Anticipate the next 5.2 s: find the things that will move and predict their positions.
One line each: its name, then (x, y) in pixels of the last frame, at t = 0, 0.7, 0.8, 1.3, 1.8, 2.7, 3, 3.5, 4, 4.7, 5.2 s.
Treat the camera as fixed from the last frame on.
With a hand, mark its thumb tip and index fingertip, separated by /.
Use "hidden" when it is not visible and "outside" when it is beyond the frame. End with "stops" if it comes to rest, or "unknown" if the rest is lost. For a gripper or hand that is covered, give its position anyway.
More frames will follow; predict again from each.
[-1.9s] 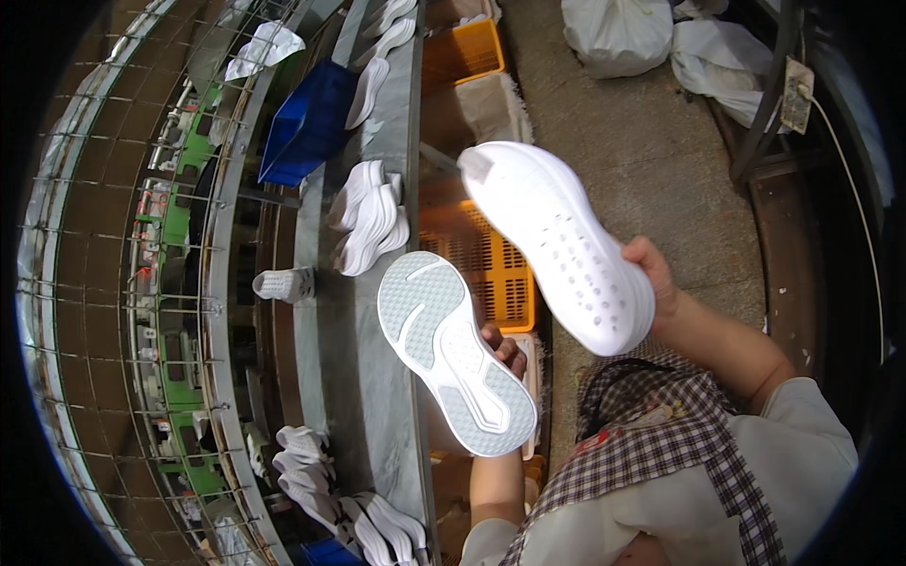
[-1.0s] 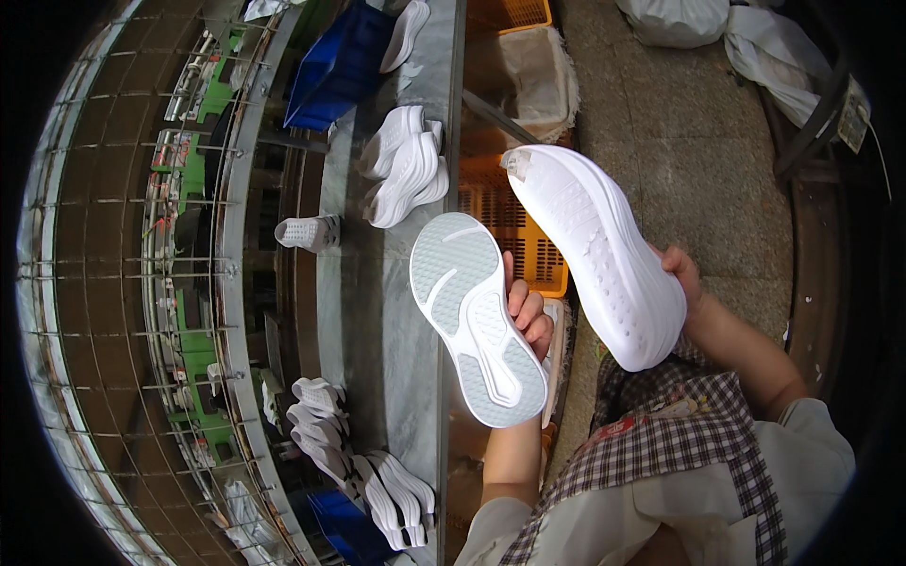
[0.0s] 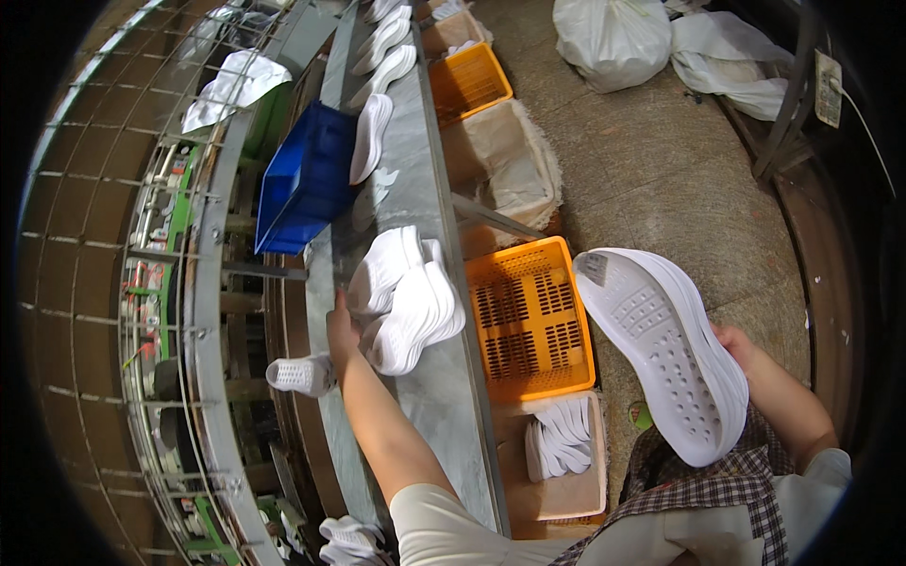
stack of white shoe soles: (662, 354) (682, 347) (686, 335) (725, 345) (712, 441) (540, 448) (527, 438) (516, 420) (527, 410) (518, 430) (518, 430)
stack of white shoe soles: (385, 265) (370, 198) (356, 188) (700, 405) (710, 493) (530, 481) (507, 455) (493, 424) (501, 417) (505, 431) (505, 431)
left hand: (341, 290)/(346, 305) (303, 253)/(307, 251) (291, 252)/(294, 244) (605, 404)/(591, 384) (658, 520)/(652, 460) (543, 505)/(531, 499) (517, 496)/(510, 494) (512, 456)/(497, 454) (526, 430)/(502, 427) (615, 472)/(591, 465) (406, 431)/(365, 436)
right hand: (718, 346)/(677, 318) (724, 343)/(691, 336) (727, 330)/(695, 325) (735, 317)/(727, 327) (713, 406)/(704, 421) (549, 490)/(544, 466) (534, 478)/(531, 456) (522, 427)/(526, 423) (537, 432)/(540, 425) (668, 472)/(662, 467) (795, 326)/(795, 322)

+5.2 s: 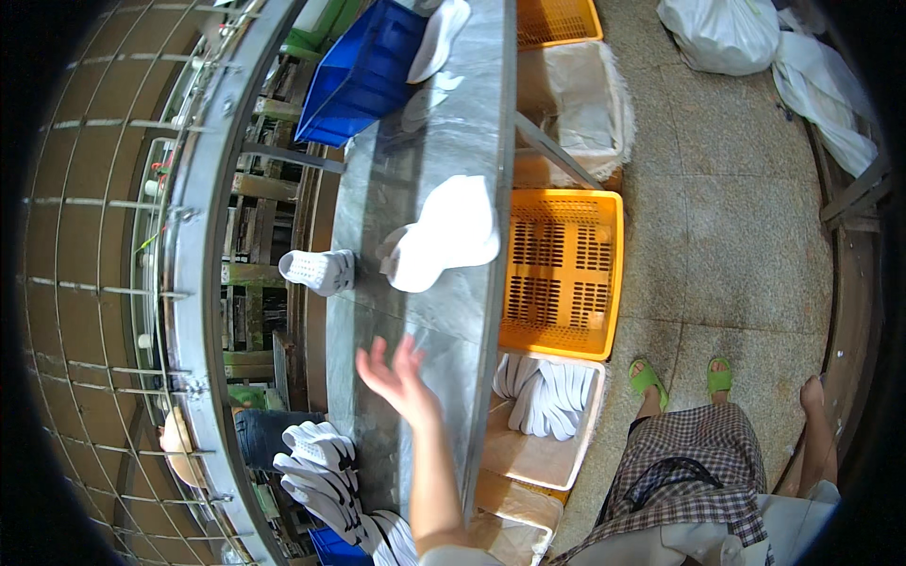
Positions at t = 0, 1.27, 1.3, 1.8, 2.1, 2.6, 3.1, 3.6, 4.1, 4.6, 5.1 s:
stack of white shoe soles: (317, 270) (538, 442) (543, 449) (606, 444) (603, 444) (607, 442) (609, 439) (572, 424) (565, 419) (577, 415) (577, 452)
left hand: (403, 356)/(359, 351) (555, 508)/(522, 463) (554, 502)/(522, 459) (573, 442)/(598, 427) (567, 441)/(593, 431) (570, 442)/(597, 433) (574, 446)/(602, 432) (560, 480)/(560, 429) (553, 489)/(551, 433) (565, 497)/(545, 441) (526, 491)/(559, 440)
right hand: (808, 388)/(809, 384) (592, 429)/(552, 414) (602, 433)/(562, 424) (650, 409)/(616, 427) (646, 410)/(611, 431) (649, 408)/(616, 429) (653, 406)/(618, 426) (650, 456)/(622, 396) (657, 473)/(636, 395) (668, 448)/(634, 398) (651, 464)/(652, 454)

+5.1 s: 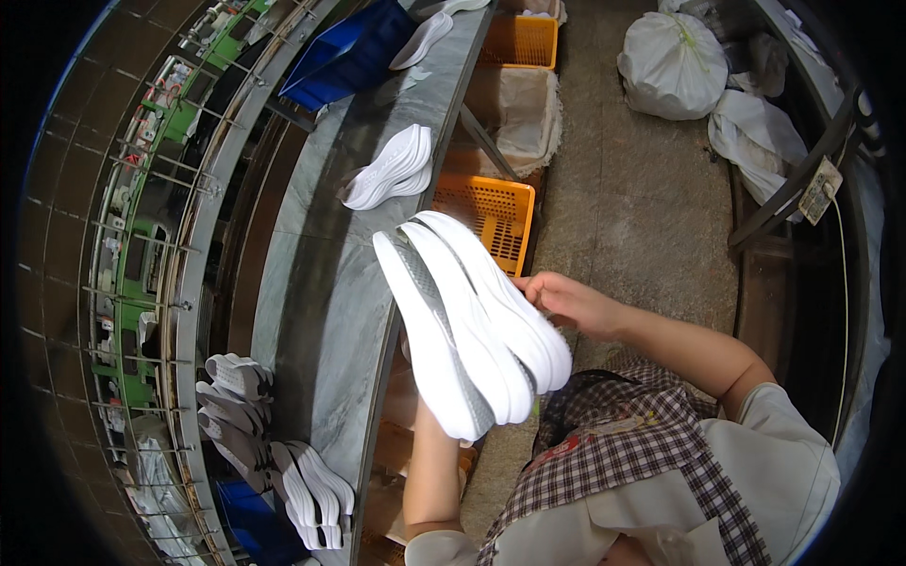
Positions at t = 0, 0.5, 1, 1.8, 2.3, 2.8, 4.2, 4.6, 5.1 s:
stack of white shoe soles: (474, 323) (536, 272) (518, 310) (495, 329) (559, 302) (583, 328) (573, 415) (547, 483) outside
white sole with grey tread: (429, 337) (421, 352) (414, 353) (470, 338) hidden hidden hidden hidden hidden
stack of white shoe soles: (389, 168) (389, 168) (389, 168) (389, 168) (389, 168) (391, 178) (610, 426) (581, 479) outside
left hand: (434, 316)/(459, 294) (422, 356)/(447, 318) (420, 340)/(450, 304) (483, 321)/(458, 298) (354, 208)/(342, 226) (349, 181)/(337, 188) (565, 514)/(530, 459) (578, 549)/(549, 524) outside
right hand: (531, 309)/(532, 310) (587, 280)/(536, 253) (574, 314)/(523, 288) (535, 319)/(513, 299) (556, 298)/(548, 281) (584, 315)/(576, 315) (554, 416)/(564, 416) (536, 486)/(557, 472) outside

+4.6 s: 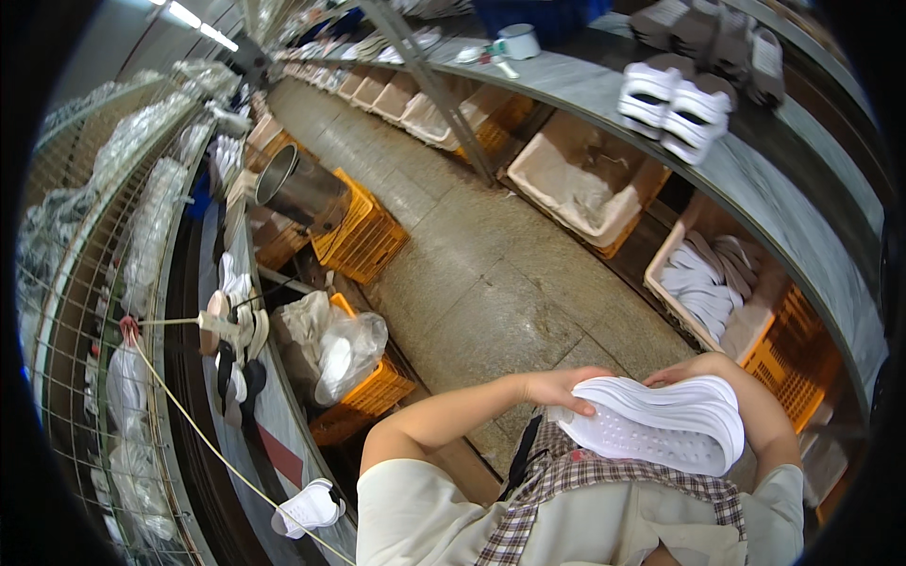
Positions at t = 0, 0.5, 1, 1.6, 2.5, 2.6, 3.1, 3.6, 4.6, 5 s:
stack of white shoe soles: (665, 398) (465, 216) (354, 183) (271, 182) (297, 179) (298, 179) (298, 180) (269, 167) (487, 125) (614, 235)
stack of white shoe soles: (651, 432) (378, 234) (295, 210) (235, 204) (283, 179) (284, 179) (284, 178) (257, 163) (477, 99) (621, 201)
left hand: (592, 417)/(616, 381) (397, 292)/(423, 276) (326, 243)/(346, 234) (256, 210)/(264, 210) (292, 193)/(281, 190) (292, 194)/(281, 191) (290, 194)/(281, 190) (257, 184)/(248, 179) (451, 115)/(458, 95) (573, 192)/(598, 176)
right hand: (653, 375)/(639, 390) (465, 241)/(503, 201) (356, 187)/(383, 159) (305, 169)/(310, 161) (359, 179)/(363, 177) (359, 180)/(363, 177) (356, 182)/(361, 178) (351, 179)/(363, 181) (397, 272)/(411, 282) (419, 316)/(429, 329)

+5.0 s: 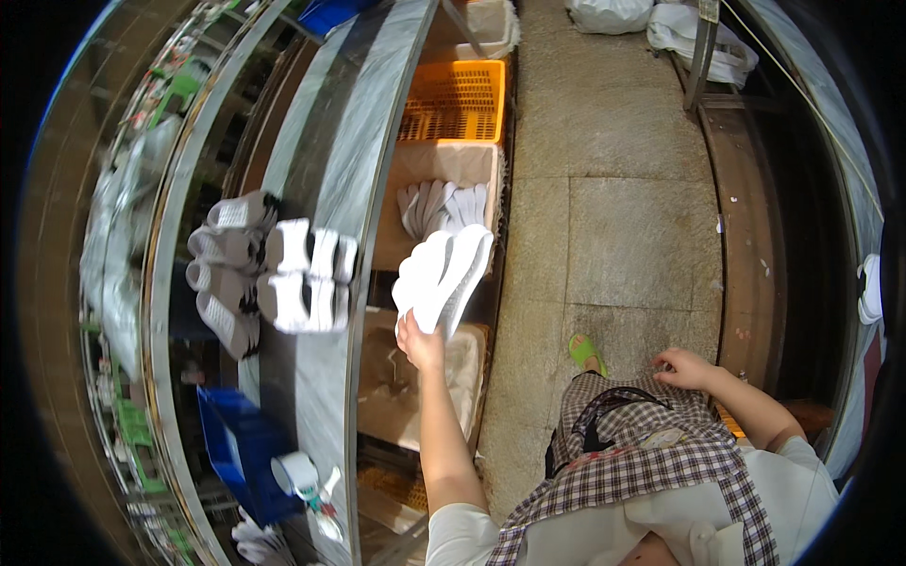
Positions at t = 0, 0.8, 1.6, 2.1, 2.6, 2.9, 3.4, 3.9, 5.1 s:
stack of white shoe soles: (456, 279) (399, 264) (386, 278) (386, 285) (396, 253) (396, 253) hidden hidden hidden
stack of white shoe soles: (422, 279) (367, 245) (370, 262) (367, 264) (378, 249) (378, 249) hidden hidden hidden
stack of white soles with black tread: (242, 212) (242, 212) (242, 212) (242, 212) (242, 212) (242, 212) (242, 212) hidden (227, 243)
left hand: (438, 336)/(410, 316) (392, 255)/(384, 249) (385, 238)/(380, 234) (366, 263)/(346, 260) (401, 262)/(386, 255) (486, 263)/(478, 254) (417, 310)/(404, 277) (235, 370)/(230, 375) (237, 258)/(248, 257)
right hand: (655, 388)/(659, 373) (617, 245)/(621, 244) (477, 211)/(476, 207) (479, 211)/(478, 208) (470, 220)/(470, 214) (513, 230)/(512, 228) (557, 262)/(555, 261) (478, 287)/(478, 285) (565, 371)/(565, 367)

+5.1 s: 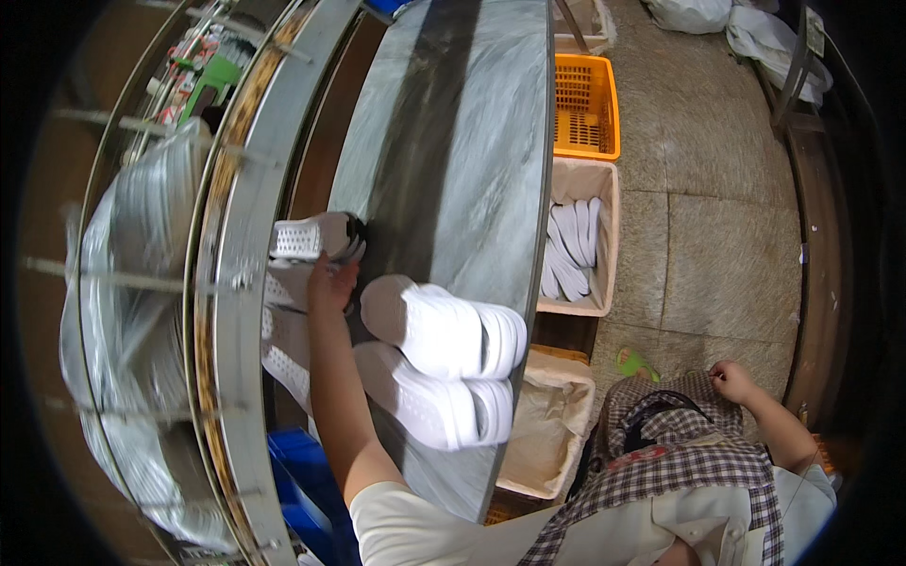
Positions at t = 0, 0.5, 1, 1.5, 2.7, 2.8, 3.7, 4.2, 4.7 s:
stack of white soles with black tread: (317, 236) (316, 228) (401, 158) (822, 260) (754, 469) (751, 469) (736, 459) (766, 473) (785, 466)
left hand: (321, 255)/(334, 254) (339, 236)/(348, 234) (370, 242)/(384, 234) (656, 365)/(610, 318) (682, 408)/(691, 395) (680, 410)/(690, 397) (658, 386)/(669, 379) (700, 423)/(690, 391) (675, 421)/(676, 380)
right hand: (716, 382)/(714, 377) (699, 373)/(699, 367) (589, 266)/(586, 261) (674, 234)/(623, 228) (742, 380)/(693, 418) (739, 382)/(693, 420) (736, 388)/(703, 430) (748, 420)/(714, 377) (743, 450)/(734, 352)

